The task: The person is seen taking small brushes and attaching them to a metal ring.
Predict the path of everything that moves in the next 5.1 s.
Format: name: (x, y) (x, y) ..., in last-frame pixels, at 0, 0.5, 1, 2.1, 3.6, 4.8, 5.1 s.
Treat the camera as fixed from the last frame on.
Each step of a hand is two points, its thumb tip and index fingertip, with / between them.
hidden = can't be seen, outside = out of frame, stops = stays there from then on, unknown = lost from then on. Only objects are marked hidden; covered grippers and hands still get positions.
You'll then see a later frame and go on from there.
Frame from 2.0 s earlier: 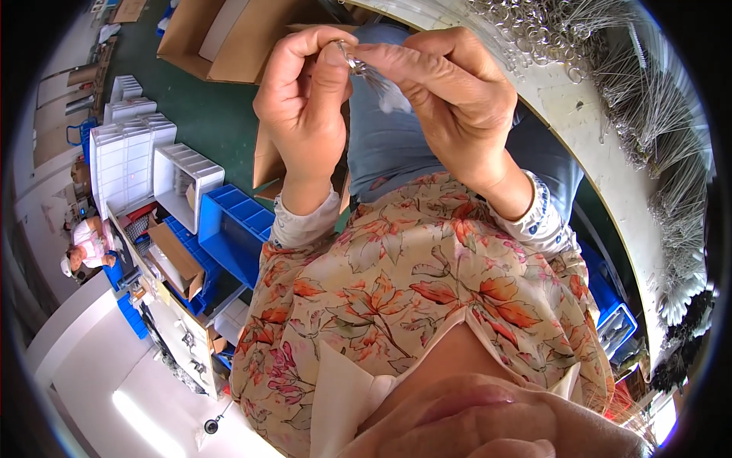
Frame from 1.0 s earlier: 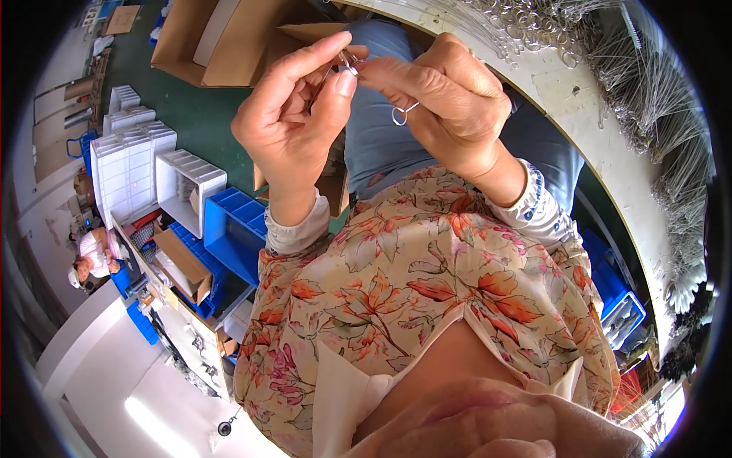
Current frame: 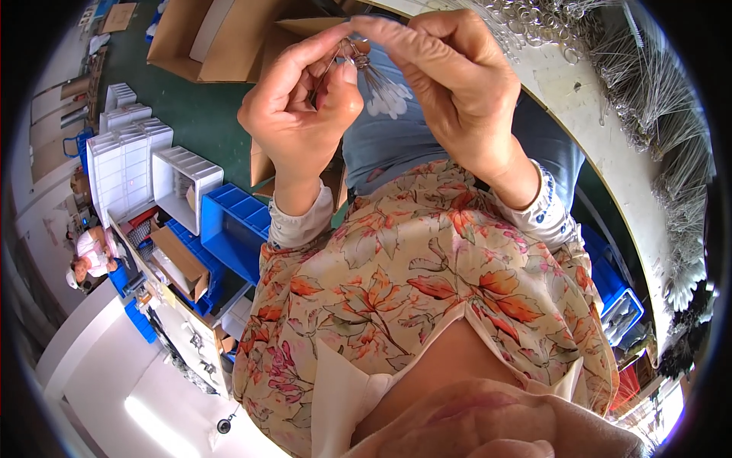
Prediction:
metal ring with small white brushes: (373, 78) (378, 74) (401, 74) (403, 81) (556, 166) (272, 140) hidden
left hand: (350, 64)/(336, 30) (353, 62)/(345, 26) (373, 69)/(364, 42) (365, 71)/(384, 80) (503, 99)/(494, 89) (305, 124)/(307, 121) (381, 114)/(381, 111)
right hand: (389, 55)/(369, 12) (408, 78)/(396, 58) (406, 74)/(409, 56) (391, 99)/(404, 73) (553, 92)/(544, 98) (436, 67)/(415, 69) (504, 52)/(486, 57)

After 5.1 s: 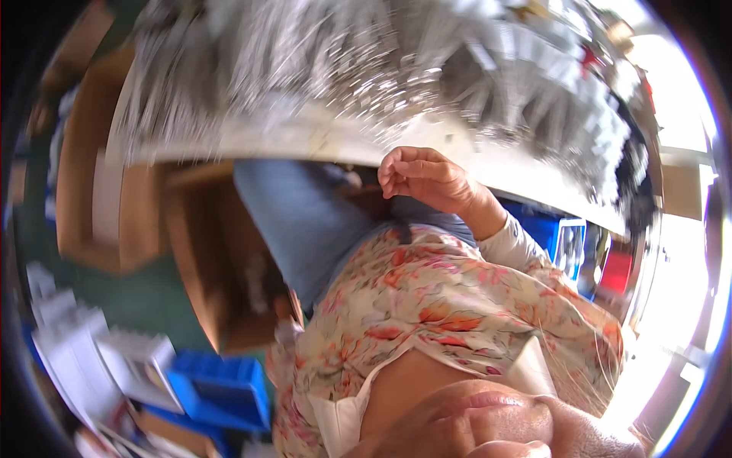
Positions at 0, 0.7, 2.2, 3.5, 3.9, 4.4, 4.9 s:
bunch of thin wire brushes: hidden hidden hidden (597, 133) (534, 179) (487, 156) (474, 149)
right hand: (408, 159)/(394, 168) (561, 12)/(557, 15) (546, 29)/(548, 35) (630, 123)/(630, 114) (546, 169)/(545, 163) (514, 168)/(502, 149) (505, 161)/(499, 138)

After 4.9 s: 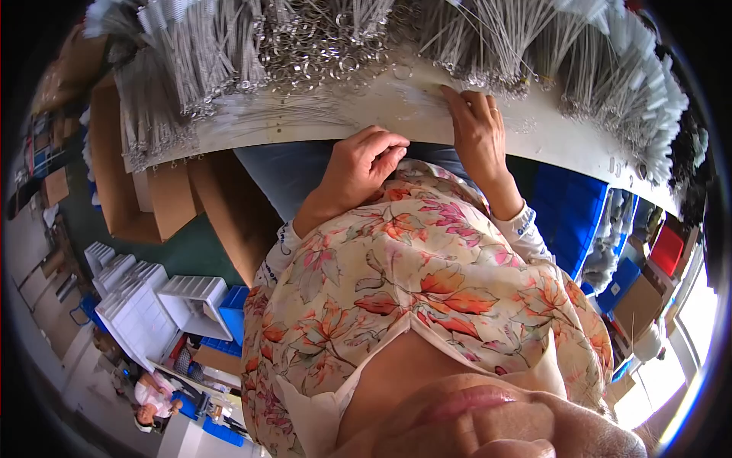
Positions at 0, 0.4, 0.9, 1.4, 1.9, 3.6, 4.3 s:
bunch of thin wire brushes: (432, 100) (431, 93) (436, 100) (444, 99) (431, 132) stops
left hand: (400, 149)/(403, 141) (307, 106)/(310, 95) (173, 79)/(171, 74) (193, 59)/(191, 54) (339, 21)/(329, 10) unknown
right hand: (460, 113)/(448, 91) (466, 111)/(452, 90) (474, 125)/(457, 98) (473, 125)/(459, 104) (426, 82)/(408, 71) outside (247, 185)/(236, 194)

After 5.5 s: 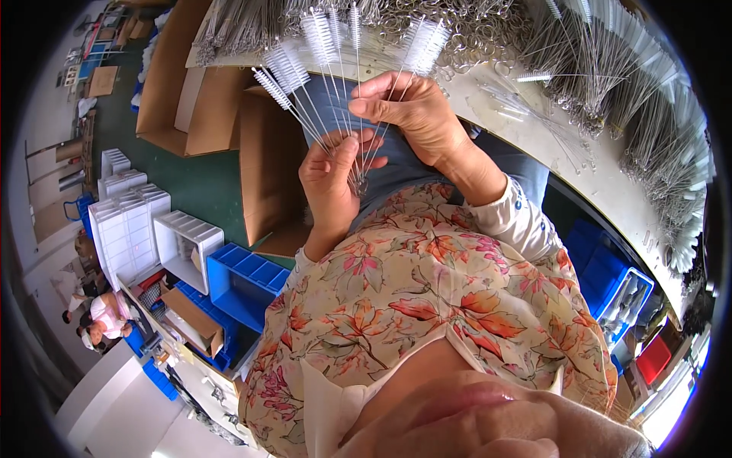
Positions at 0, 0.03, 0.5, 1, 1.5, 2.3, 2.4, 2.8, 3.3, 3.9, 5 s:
metal ring with white-bristled wire brushes: (345, 105) (345, 106) (339, 112) (296, 122) (258, 151) (271, 202) (224, 210) (176, 185) (213, 147) (263, 166) (222, 162)
left hand: (349, 140)/(356, 134) (346, 140)/(355, 134) (342, 146)/(348, 139) (305, 158)/(310, 147) (260, 177)/(268, 160) (216, 196)/(221, 185) (175, 212)/(179, 195) (151, 196)/(152, 192) (179, 182)/(182, 182) (222, 179)/(225, 179) (203, 169)/(207, 165)
right hand: (358, 106)/(357, 95) (358, 106)/(357, 95) (351, 107)/(350, 99) (301, 121)/(298, 118) (259, 152)/(256, 143) (290, 227)/(261, 233) (288, 217)/(260, 214) (538, 151)/(541, 141) (541, 123)/(541, 116) (567, 125)/(572, 114) (571, 146)/(570, 136)

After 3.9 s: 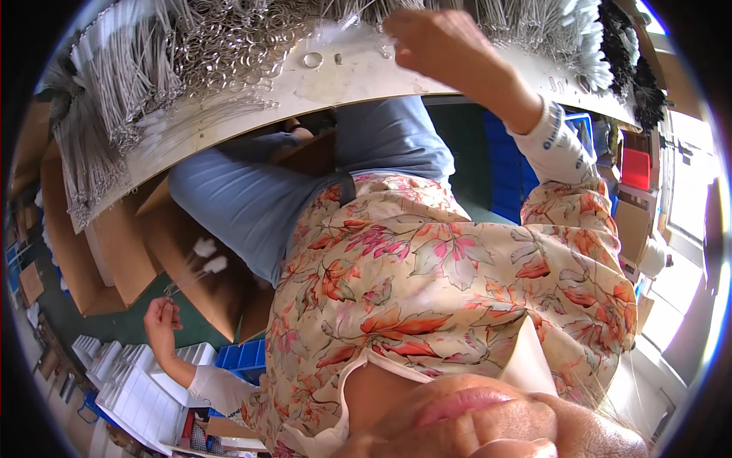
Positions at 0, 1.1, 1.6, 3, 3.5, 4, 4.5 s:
metal ring with white-bristled wire brushes: (192, 270) (155, 292) (155, 261) (181, 285) (163, 296) (174, 306) (154, 308)
single thin wire brush with loop: hidden (416, 50) (394, 43) (169, 236) (169, 256) (151, 273) (139, 271)
left hand: (168, 305)/(171, 303) (144, 309)/(146, 303) (122, 312)/(120, 301) (174, 301)/(173, 291) (155, 316)/(163, 307) (141, 321)/(145, 316) (141, 325)/(140, 323)
right hand: (402, 44)/(400, 32) (419, 59)/(412, 51) (401, 40)/(402, 35) (191, 272)/(182, 265) (189, 290)/(176, 280) (166, 292)/(159, 286) (158, 309)/(143, 300)

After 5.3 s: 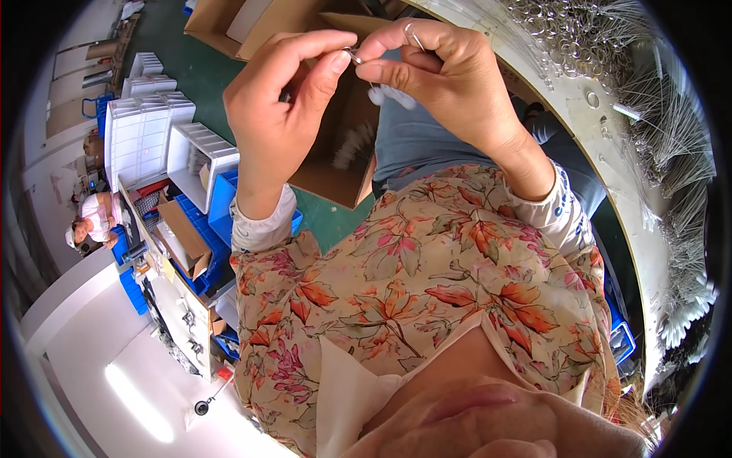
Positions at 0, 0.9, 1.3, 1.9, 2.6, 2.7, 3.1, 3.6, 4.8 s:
metal ring with white-bristled wire brushes: (372, 76) (396, 83) (399, 77) (405, 70) (413, 77) (417, 81) (431, 71) (435, 90) (431, 68)
single thin wire brush with loop: (414, 37) (449, 45) (458, 49) (448, 25) hidden hidden hidden hidden hidden
left hand: (340, 50)/(340, 35) (361, 52)/(366, 39) (366, 49)/(375, 36) (369, 38)/(373, 26) (380, 28)/(380, 15) (383, 27)/(384, 15) (407, 36)/(409, 27) (426, 49)/(427, 38) (391, 45)/(405, 56)
right hand: (368, 73)/(365, 56) (394, 82)/(386, 61) (394, 79)/(389, 61) (424, 71)/(415, 45) (432, 77)/(426, 53) (433, 79)/(428, 56) (450, 73)/(443, 56) (445, 74)/(443, 66) (415, 73)/(422, 49)

